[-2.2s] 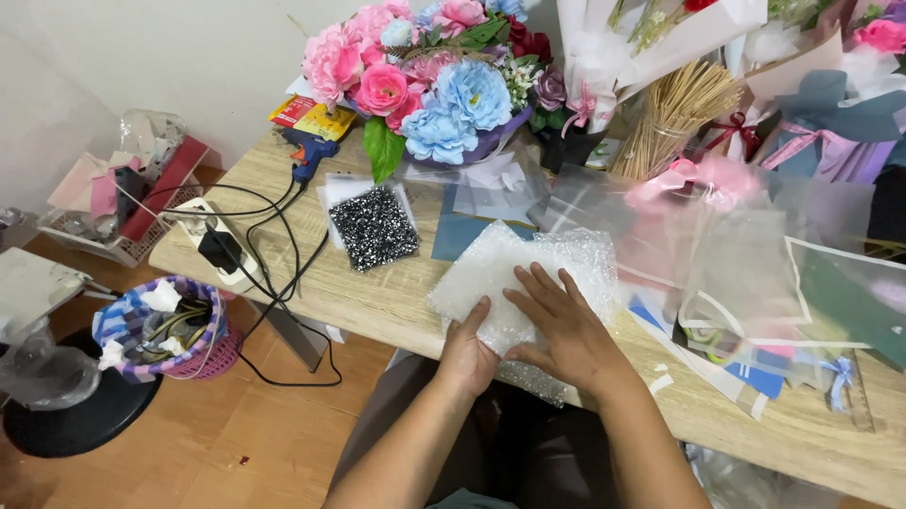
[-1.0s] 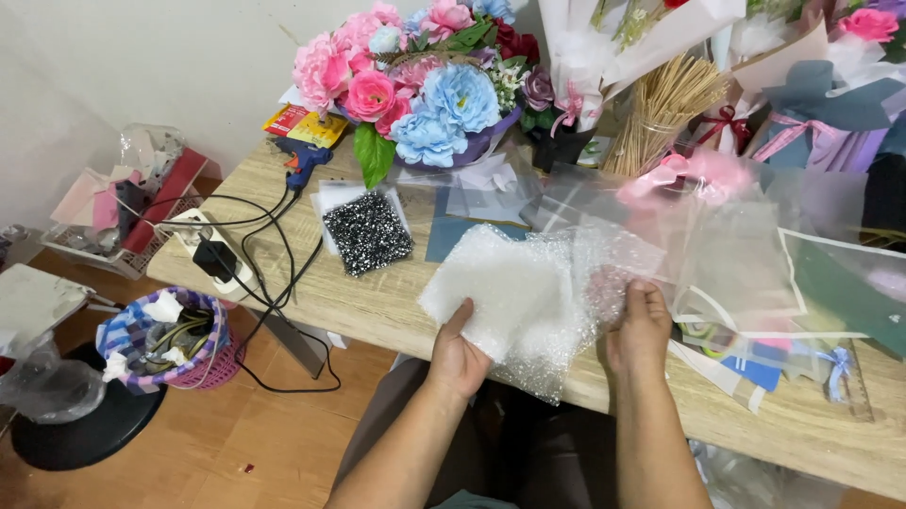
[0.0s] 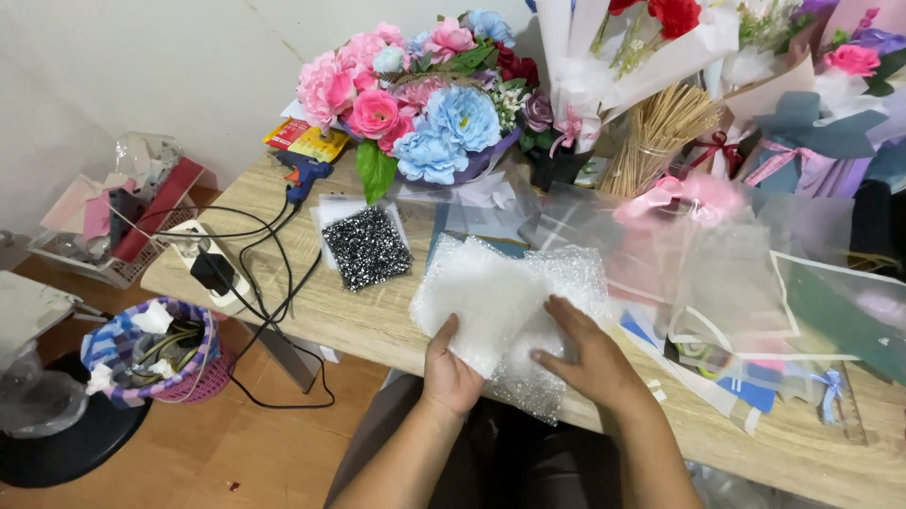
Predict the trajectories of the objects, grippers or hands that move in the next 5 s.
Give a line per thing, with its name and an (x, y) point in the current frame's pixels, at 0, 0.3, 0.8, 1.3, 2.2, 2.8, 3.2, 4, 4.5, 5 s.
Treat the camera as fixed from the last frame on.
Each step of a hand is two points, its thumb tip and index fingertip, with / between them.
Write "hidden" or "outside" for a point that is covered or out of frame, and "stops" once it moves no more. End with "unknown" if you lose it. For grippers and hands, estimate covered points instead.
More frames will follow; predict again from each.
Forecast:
stack of white dotted mesh squares: (476, 301) (471, 299) (442, 290) (444, 296) (453, 299) (456, 303) (499, 304) (498, 313) (512, 341) (528, 350)
single white dotted mesh sheet: hidden hidden hidden hidden (556, 313) (640, 287) (694, 289) (638, 330) (630, 340) (662, 334)
left hand: (454, 307)/(474, 297) (449, 314)/(471, 301) (429, 308)/(454, 291) (431, 308)/(457, 292) (435, 311)/(462, 294) (438, 315)/(459, 303) (476, 313)/(487, 298) (471, 321)/(493, 307) (481, 350)/(500, 321) (507, 362)/(520, 348)
right hand: (538, 356)/(545, 302) (544, 343)/(538, 329) (515, 374)/(513, 336) (527, 334)/(519, 329) (546, 332)/(540, 320) (698, 320)/(694, 315) (750, 318)/(755, 300) (679, 321)/(662, 307) (688, 324)/(693, 316) (708, 315)/(700, 317)

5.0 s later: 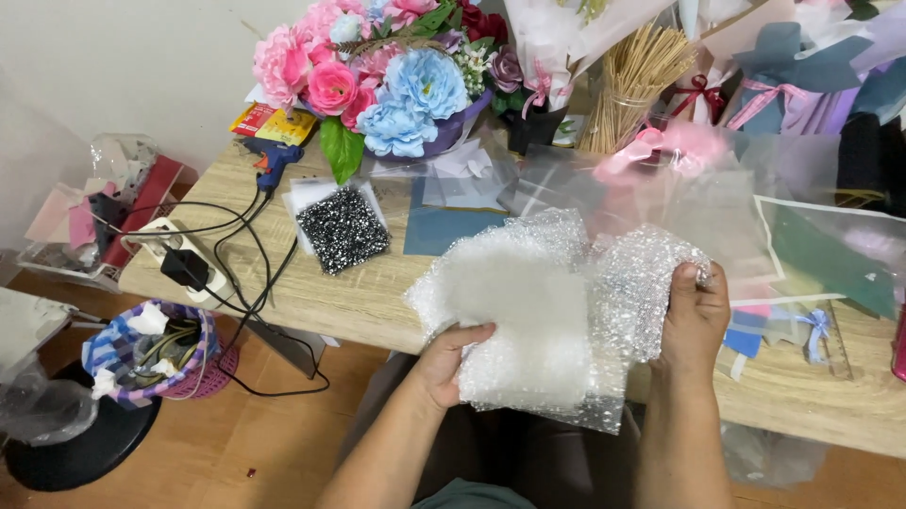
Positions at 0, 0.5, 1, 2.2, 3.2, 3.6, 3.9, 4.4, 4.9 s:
stack of white dotted mesh squares: (510, 318) (503, 309) (504, 304) (494, 300) (491, 303) (492, 308) (497, 309) (497, 306) (514, 311)
left hand: (488, 331)/(502, 316) (461, 313)/(474, 288) (478, 310)/(489, 286) (484, 294)/(479, 293) (500, 316)/(501, 293) (514, 351)/(512, 315) (526, 349)/(514, 307) (517, 355)/(518, 312) (507, 354)/(497, 317)
right hand: (684, 266)/(677, 269) (641, 271)/(678, 244) (616, 291)/(620, 288) (611, 312)/(614, 305) (509, 360)/(525, 314) (536, 335)/(532, 321) (531, 345)/(530, 330) (520, 360)/(525, 321) (777, 342)/(776, 340)

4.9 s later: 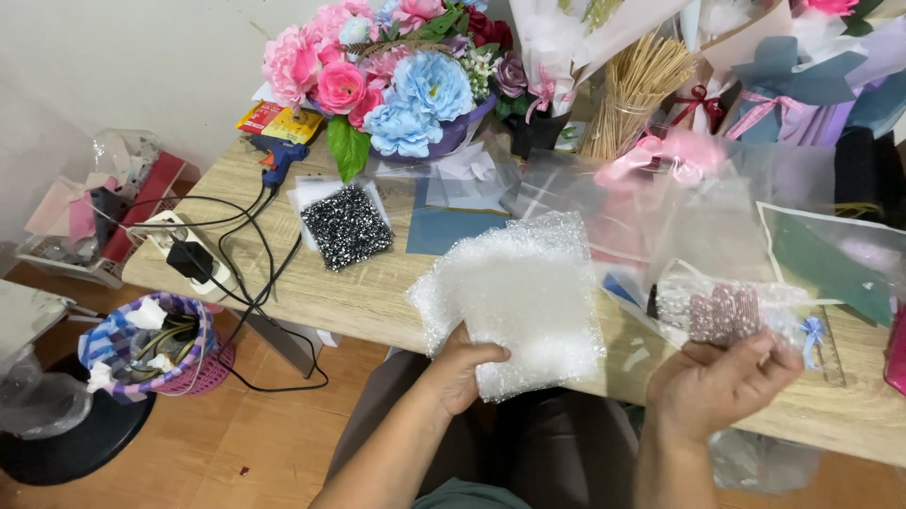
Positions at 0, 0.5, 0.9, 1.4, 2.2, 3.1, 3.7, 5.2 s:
stack of white dotted mesh squares: (517, 311) (496, 300) (415, 270) (435, 278) (427, 274) (456, 279) (484, 287) (487, 289)
left hand: (510, 352)/(500, 316) (494, 328)/(482, 305) (402, 290)/(415, 268) (423, 293)/(439, 276) (416, 289)/(436, 264) (442, 294)/(448, 281) (475, 308)/(469, 285) (498, 322)/(481, 289)
right hand: (777, 344)/(776, 342) (509, 372)/(516, 343) (517, 329)/(523, 289) (550, 289)/(544, 284) (533, 340)/(532, 305) (690, 288)/(687, 290) (506, 346)/(494, 316) (495, 334)/(500, 320)

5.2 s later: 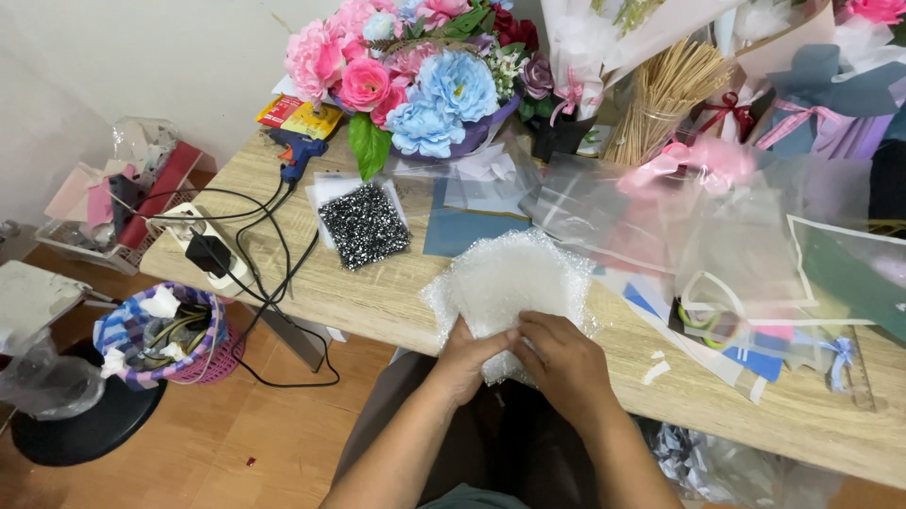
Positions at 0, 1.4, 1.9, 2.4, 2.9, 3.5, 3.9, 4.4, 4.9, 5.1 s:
stack of white dotted mesh squares: (505, 297) (449, 282) (430, 277) (425, 278) (433, 282) (498, 300) (505, 301) (514, 303) (507, 306) (505, 302)
left hand: (516, 332)/(498, 296) (430, 293)/(448, 278) (417, 289)/(435, 267) (416, 297)/(432, 279) (422, 296)/(437, 283) (515, 318)/(497, 291) (512, 331)/(499, 287) (536, 346)/(522, 286) (539, 352)/(532, 304) (540, 355)/(535, 305)
right hand: (513, 343)/(518, 329) (549, 309)/(561, 288) (515, 329)/(515, 315) (480, 318)/(508, 295) (590, 276)/(580, 272) (530, 344)/(531, 294) (513, 390)/(504, 307) (526, 347)/(549, 284) (526, 391)/(537, 292) (517, 388)/(531, 296)

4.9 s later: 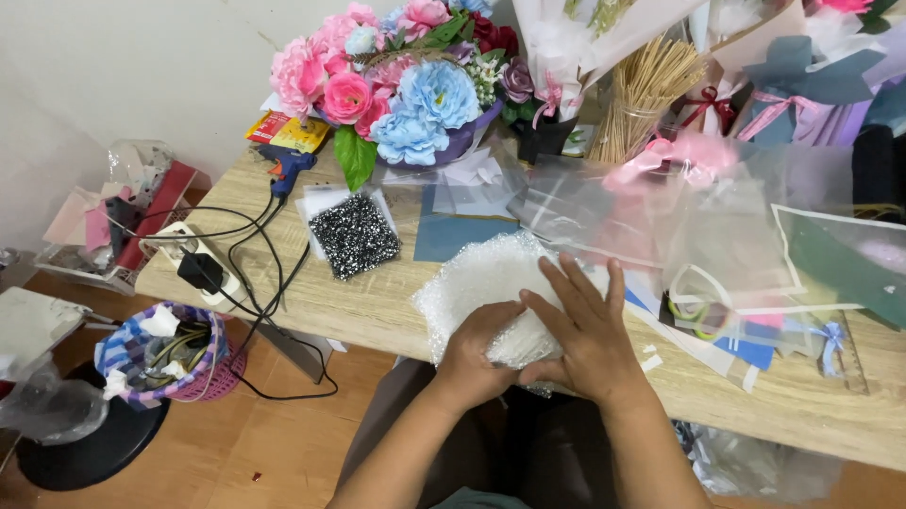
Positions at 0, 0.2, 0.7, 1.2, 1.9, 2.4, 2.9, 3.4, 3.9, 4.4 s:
stack of white dotted mesh squares: (495, 308) (494, 304) (397, 268) (427, 275) (442, 281) (467, 292) (506, 297) (495, 296) (459, 283) (450, 282)
loose pile of white dotted mesh squares: (521, 283) (521, 283) (506, 309) (529, 305) (547, 310) stops
single white dotted mesh sheet: hidden hidden hidden hidden hidden (560, 299) (698, 273) hidden hidden hidden
left hand: (530, 353)/(521, 305) (531, 355)/(524, 306) (385, 283)/(394, 271) (415, 288)/(423, 279) (420, 296)/(436, 278) (451, 303)/(471, 282) (489, 309)/(488, 295) (460, 284)/(475, 284) (449, 298)/(462, 278) (436, 301)/(452, 279)
right hand: (516, 392)/(524, 293) (508, 389)/(519, 297) (494, 349)/(496, 305) (540, 348)/(539, 316) (537, 339)/(542, 334) (551, 302)/(553, 305) (681, 280)/(725, 284) (537, 306)/(520, 308) (544, 347)/(542, 320) (538, 339)/(533, 326)

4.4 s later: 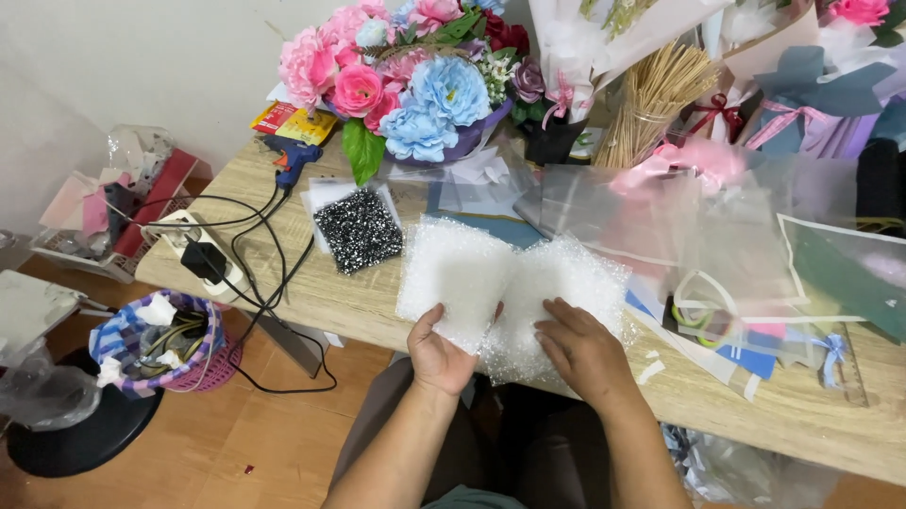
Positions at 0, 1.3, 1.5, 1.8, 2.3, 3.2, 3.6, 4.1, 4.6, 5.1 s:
stack of white dotted mesh squares: (456, 280) (461, 280) (458, 278) (459, 280) (456, 281) (458, 283) (486, 290) (491, 291) (456, 279) (450, 280)
single white dotted mesh sheet: hidden hidden hidden hidden hidden (563, 305) (660, 279) hidden hidden hidden
left hand: (442, 299)/(458, 277) (450, 284)/(465, 271) (444, 289)/(459, 272) (442, 293)/(460, 277) (438, 294)/(458, 275) (439, 295)/(462, 275) (470, 304)/(476, 289) (451, 284)/(483, 282) (438, 287)/(456, 270) (430, 299)/(450, 279)
right hand: (542, 340)/(537, 327) (538, 316)/(558, 267) (529, 360)/(527, 322) (521, 371)/(515, 332) (504, 380)/(502, 354) (591, 309)/(588, 305) (705, 300)/(696, 280) (508, 328)/(500, 326) (516, 391)/(520, 341) (495, 366)/(499, 342)

